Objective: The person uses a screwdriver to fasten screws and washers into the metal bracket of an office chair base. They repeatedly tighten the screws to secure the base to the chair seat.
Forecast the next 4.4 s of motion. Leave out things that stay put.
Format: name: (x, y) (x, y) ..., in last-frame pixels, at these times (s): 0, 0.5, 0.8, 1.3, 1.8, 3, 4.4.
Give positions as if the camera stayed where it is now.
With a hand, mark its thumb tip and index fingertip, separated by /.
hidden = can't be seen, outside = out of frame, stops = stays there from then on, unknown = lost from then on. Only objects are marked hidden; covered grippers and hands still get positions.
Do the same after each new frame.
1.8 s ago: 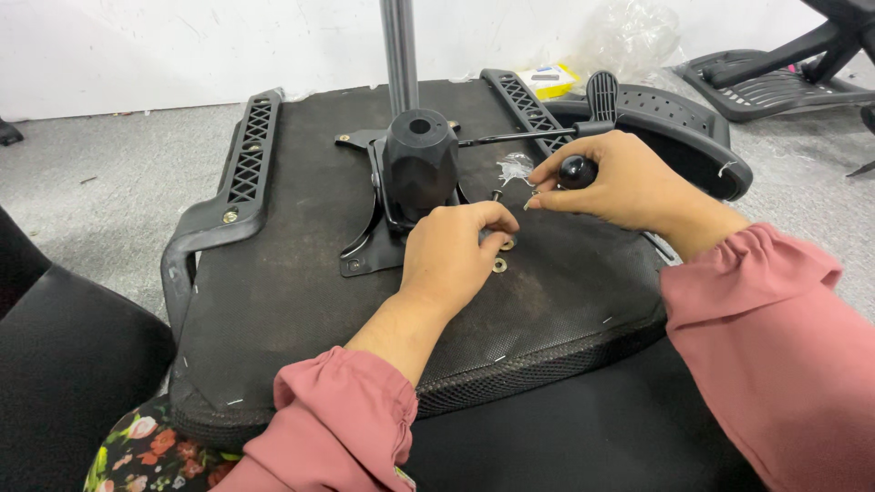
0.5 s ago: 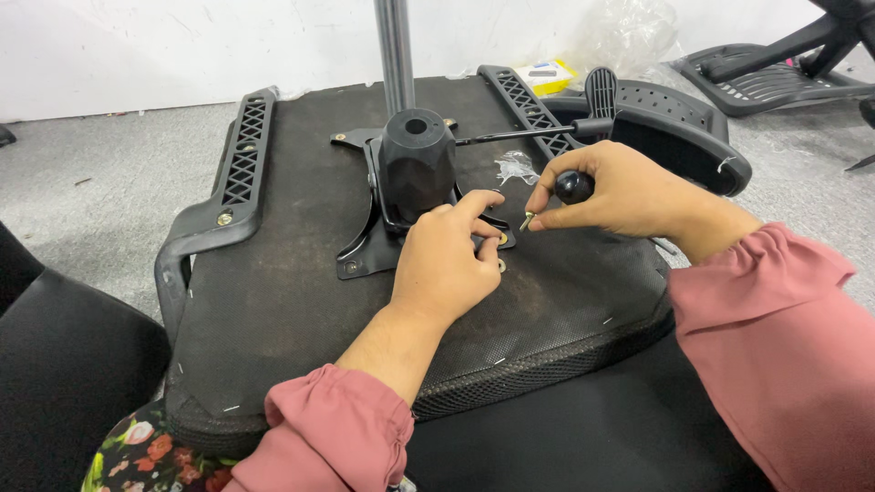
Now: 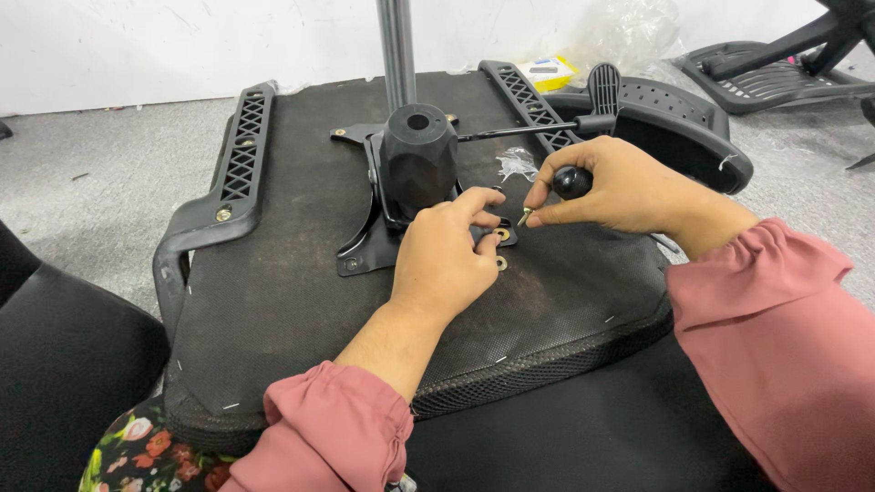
black-handled screwdriver: (569, 183) (553, 187) (538, 191) (530, 203) (530, 203) (528, 205) (579, 106)
brass screw: (524, 217) (511, 224) (504, 228) (501, 233) hidden (505, 233) (508, 228)
right hand: (536, 226)/(538, 209) (525, 230)/(527, 213) (519, 232)/(521, 216) (514, 242)/(508, 225) (513, 232)/(505, 219) (520, 235)/(505, 224) (568, 61)/outside

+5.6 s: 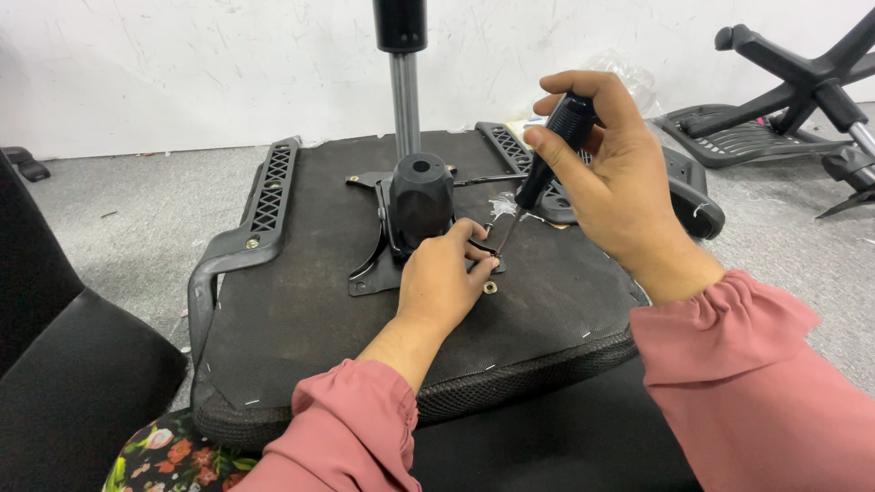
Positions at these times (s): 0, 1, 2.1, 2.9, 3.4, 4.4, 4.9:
black-handled screwdriver: (543, 171) (539, 169) (517, 167) stops
right hand: (530, 139)/(546, 89) (524, 139)/(535, 90) (515, 125)/(501, 60) (519, 106)/(507, 70) (528, 107)/(513, 80) (505, 126)/(508, 78) (513, 116)/(508, 71)

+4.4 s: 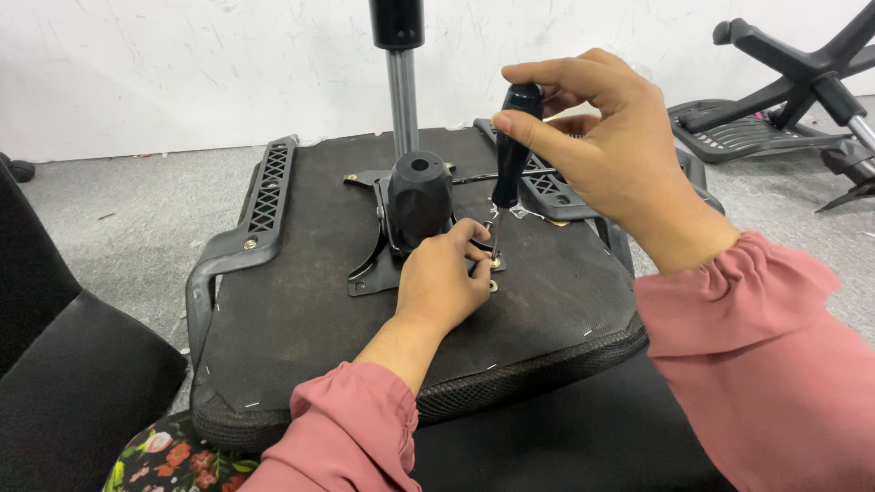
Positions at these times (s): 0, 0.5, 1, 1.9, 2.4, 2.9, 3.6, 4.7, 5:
black-handled screwdriver: (511, 164) (513, 165) (511, 165) (514, 169) (518, 165) (516, 159) (520, 161) (555, 149) (568, 141)
right hand: (505, 123)/(507, 75) (513, 113)/(508, 67) (510, 120)/(505, 69) (496, 125)/(498, 90) (509, 102)/(495, 58) (512, 98)/(505, 36) (501, 99)/(494, 60) (564, 98)/(577, 58) (583, 88)/(602, 53)

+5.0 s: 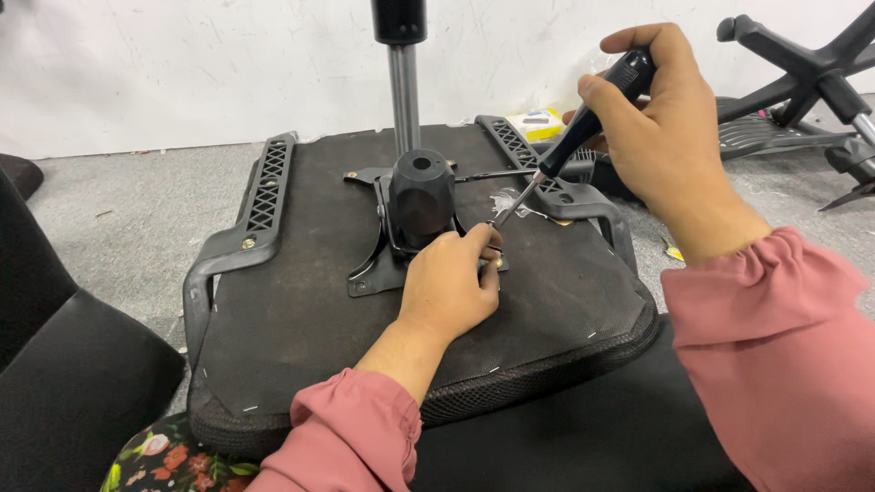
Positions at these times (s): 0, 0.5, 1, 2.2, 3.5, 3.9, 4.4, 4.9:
black-handled screwdriver: (571, 141) (561, 161) (548, 166) (525, 159) (509, 158) stops
left hand: (490, 267)/(495, 248) (478, 267)/(486, 235) stops
right hand: (587, 86)/(607, 51) (562, 107)/(584, 69) (544, 116)/(564, 77) (525, 101)/(528, 46) (510, 105)/(506, 59) (488, 124)/(483, 73) (523, 96)/(513, 60) (495, 100)/(491, 56)

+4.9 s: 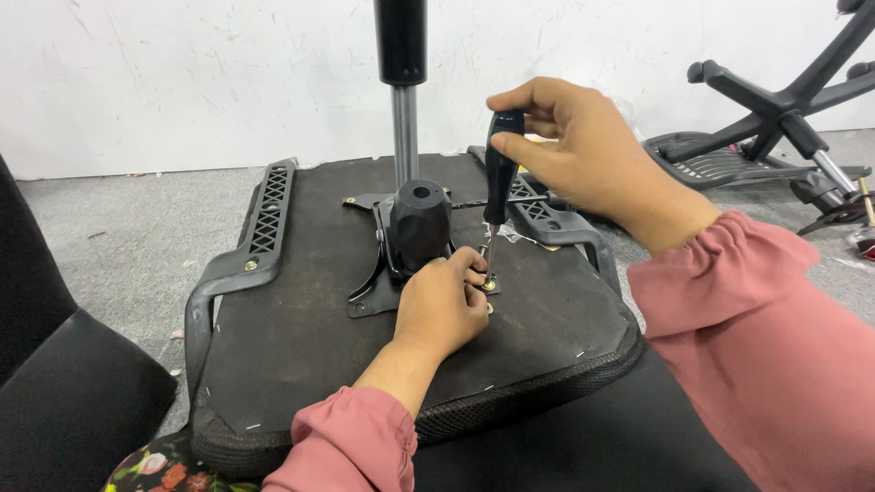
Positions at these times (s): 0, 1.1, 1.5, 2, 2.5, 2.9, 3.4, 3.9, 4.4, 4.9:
black-handled screwdriver: (498, 189) (501, 192) (512, 190) (507, 194) (517, 195) (533, 196) (518, 198) (522, 200) (527, 196) (528, 191)
right hand: (490, 138)/(487, 101) (508, 141)/(487, 96) (513, 142)/(494, 96) (491, 165)/(478, 106) (517, 168)/(502, 108) (547, 145)/(526, 108) (538, 154)/(523, 113) (519, 159)/(512, 112) (511, 140)/(517, 136) (522, 137)/(532, 126)

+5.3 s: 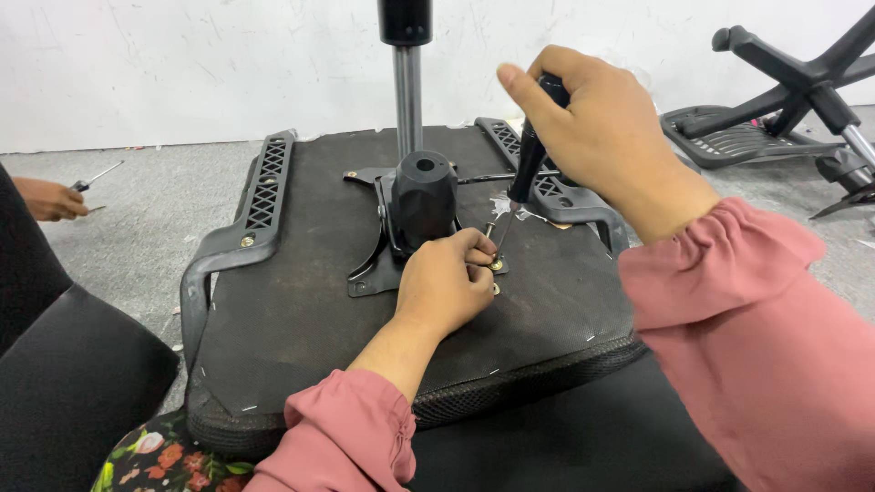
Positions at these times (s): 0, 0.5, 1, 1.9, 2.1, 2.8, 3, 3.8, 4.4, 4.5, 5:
black-handled screwdriver: (529, 164) (512, 165) (510, 166) (498, 174) (508, 169) (518, 161) (517, 161) (520, 162) (517, 160) (513, 160) (508, 164)
left hand: (472, 269)/(487, 253) (472, 267)/(486, 254) (487, 261)/(486, 245) (521, 219)/(486, 215) (528, 186)/(479, 187) (532, 181)/(518, 168) (527, 254)/(505, 219) (477, 253)/(491, 239) (509, 260)/(496, 235) (513, 255)/(497, 234) (503, 235)/(499, 238)
right hand: (512, 94)/(532, 96) (499, 101)/(484, 40) (483, 115)/(481, 89) (456, 126)/(463, 91) (481, 118)/(484, 94) (522, 98)/(496, 55) (509, 106)/(495, 73) (526, 101)/(519, 69) (546, 86)/(523, 63) (549, 88)/(524, 65) (527, 107)/(510, 73)

